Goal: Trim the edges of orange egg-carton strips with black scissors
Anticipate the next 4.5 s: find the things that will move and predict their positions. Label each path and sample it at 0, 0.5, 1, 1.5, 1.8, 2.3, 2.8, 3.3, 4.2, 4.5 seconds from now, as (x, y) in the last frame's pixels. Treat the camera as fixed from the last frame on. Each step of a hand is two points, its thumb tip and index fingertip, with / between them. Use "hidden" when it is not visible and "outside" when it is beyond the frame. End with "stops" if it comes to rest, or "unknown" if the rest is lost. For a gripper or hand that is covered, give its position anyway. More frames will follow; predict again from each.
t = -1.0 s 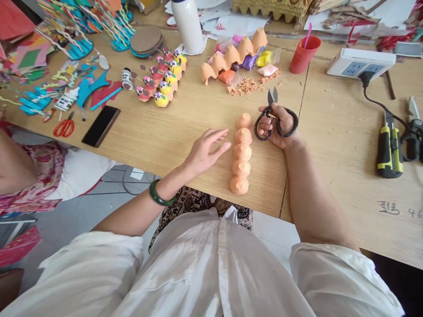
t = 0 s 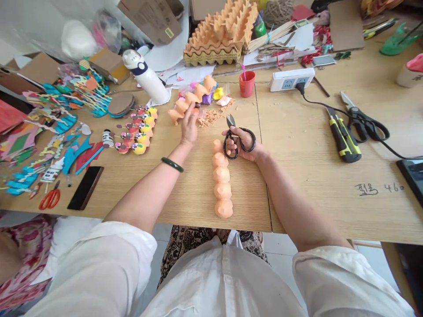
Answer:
orange egg-carton strip: (221, 179) (221, 179) (221, 179) (221, 179) (221, 179) (221, 179) (216, 169) (206, 161) (194, 152) (191, 153)
black scissors: (235, 136) (235, 134) (236, 135) (236, 134) (235, 134) (236, 134) (240, 131) (239, 133) (226, 130) (214, 137)
left hand: (195, 109)/(196, 103) (203, 154)/(208, 144) (210, 139)/(215, 135) (199, 138)/(202, 135) (213, 135)/(216, 133) (208, 145)/(205, 132) (217, 150)/(210, 138) (200, 140)/(209, 138) (190, 127)/(198, 126) (187, 125)/(197, 129)
right hand: (228, 124)/(226, 132) (229, 125)/(226, 132) (228, 123)/(226, 132) (228, 124)/(227, 132) (228, 123)/(226, 131) (231, 120)/(227, 130) (234, 118)/(230, 128) (232, 124)/(229, 129) (216, 126)/(221, 127) (204, 139)/(210, 133)

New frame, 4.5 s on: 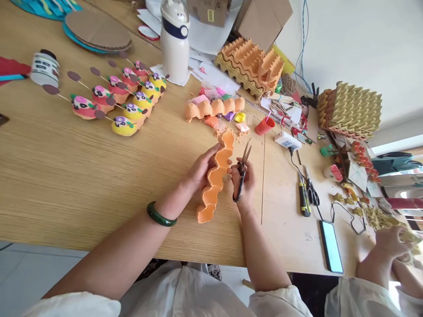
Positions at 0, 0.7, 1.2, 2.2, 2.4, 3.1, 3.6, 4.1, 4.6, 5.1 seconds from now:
orange egg-carton strip: (215, 176) (219, 181) (219, 182) (220, 183) (221, 183) (223, 185) (223, 185) (222, 185) (222, 186) (218, 183)
black scissors: (242, 169) (236, 173) (235, 175) (235, 175) stops
right hand: (232, 166)/(237, 161) (230, 178)/(231, 166) (232, 181)/(230, 165) (232, 176)/(232, 165) (232, 176)/(231, 167) (230, 174)/(233, 168) (229, 172)/(231, 168) stops

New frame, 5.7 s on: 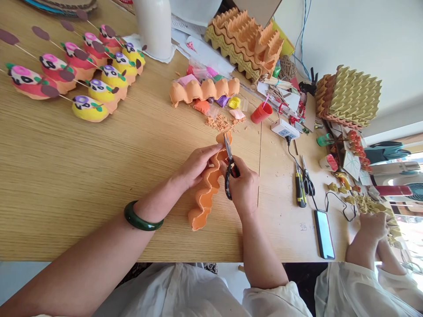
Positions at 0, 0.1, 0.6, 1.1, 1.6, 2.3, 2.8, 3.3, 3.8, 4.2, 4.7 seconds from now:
orange egg-carton strip: (211, 178) (211, 177) (208, 166) (208, 167) (207, 165) (209, 167) (209, 164) (207, 166) (208, 169) stops
black scissors: (230, 162) (230, 162) (240, 159) (247, 159) (242, 133) (236, 164) (235, 168) (224, 170) (220, 172) stops
left hand: (227, 143)/(216, 157) (226, 143)/(218, 156) (208, 130)/(214, 139) (207, 128)/(213, 137) (207, 130)/(213, 136) (209, 124)/(224, 137) (203, 128)/(216, 127) (204, 130)/(217, 132) (210, 131)/(222, 136) (214, 135)/(227, 140) (214, 135)/(226, 140)
right hand: (221, 161)/(225, 161) (222, 161)/(224, 162) (234, 159)/(240, 156) (242, 158)/(244, 156) (239, 138)/(238, 128) (233, 159)/(220, 152) (226, 170)/(231, 161) (222, 175)/(226, 162) (222, 176)/(218, 165) stops

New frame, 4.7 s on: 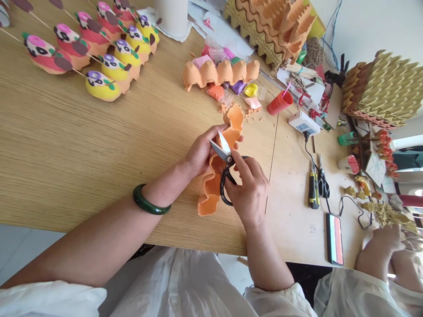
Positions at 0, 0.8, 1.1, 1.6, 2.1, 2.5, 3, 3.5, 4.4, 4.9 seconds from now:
orange egg-carton strip: (219, 162) (219, 162) (218, 162) (220, 159) (218, 155) (183, 129) (173, 125) (197, 132) (207, 133) (211, 134)
black scissors: (230, 162) (229, 162) (229, 163) (251, 157) (250, 158) (260, 166) (259, 170) stops
left hand: (229, 123)/(241, 129) (228, 122)/(238, 130) (228, 125)/(239, 130) (224, 121)/(232, 129) (217, 103)/(233, 116) (165, 84)/(200, 78) (151, 67)/(187, 66) (175, 67)/(206, 81) (196, 88)/(213, 89) (209, 104)/(216, 105)
right hand: (231, 167)/(230, 153) (230, 166)/(228, 148) (229, 167)/(228, 151) (240, 157)/(245, 147) (246, 161)/(253, 152) (256, 161)/(261, 156) (196, 146)/(191, 131) (235, 141)/(232, 132) (210, 149)/(208, 152) (218, 150)/(216, 156)

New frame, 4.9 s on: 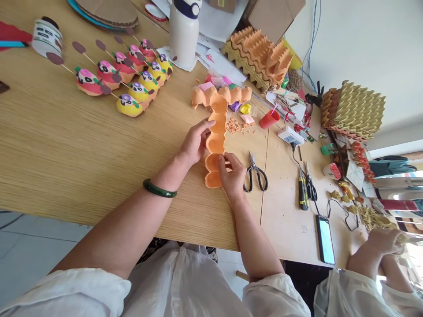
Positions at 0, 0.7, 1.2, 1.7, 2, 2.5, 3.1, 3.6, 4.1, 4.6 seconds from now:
left hand: (215, 120)/(219, 121) (212, 120)/(220, 120) (211, 118)/(220, 119) (211, 113)/(224, 118) (215, 113)/(227, 120) (205, 112)/(219, 114) (203, 111)/(218, 109) (206, 111)/(221, 110) (211, 116)/(224, 113) (208, 114)/(218, 118)
right hand: (221, 156)/(219, 161) (219, 157)/(217, 162) (218, 157)/(217, 164) (222, 155)/(225, 171) (220, 155)/(221, 169) (230, 155)/(215, 158) (225, 158)/(213, 159) (218, 158)/(213, 161) (221, 154)/(219, 166) (236, 145)/(218, 151)

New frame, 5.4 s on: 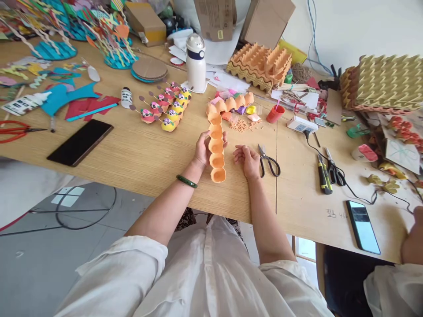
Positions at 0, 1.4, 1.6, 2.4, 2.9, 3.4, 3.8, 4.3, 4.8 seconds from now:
orange egg-carton strip: (216, 145) (217, 152) (216, 151) (218, 153) (211, 155) (208, 161) (213, 167) (215, 167) (216, 167)
black scissors: (266, 159) (266, 159) (266, 159) (264, 159) (266, 170) (228, 192) (221, 195) (224, 193) (225, 193)
left hand: (211, 128)/(220, 130) (213, 134)/(226, 134) (212, 133)/(225, 134) (212, 132)/(221, 139) (206, 135)/(216, 140) (199, 143)/(209, 144) (204, 149)/(215, 150) (210, 150)/(218, 151) (211, 149)/(221, 155)
right hand: (244, 142)/(237, 147) (239, 146)/(233, 150) (238, 147)/(232, 151) (259, 173)/(260, 166) (265, 172)/(268, 166) (225, 199)/(224, 182) (223, 201)/(218, 184) (226, 199)/(219, 181) (229, 199)/(224, 184)

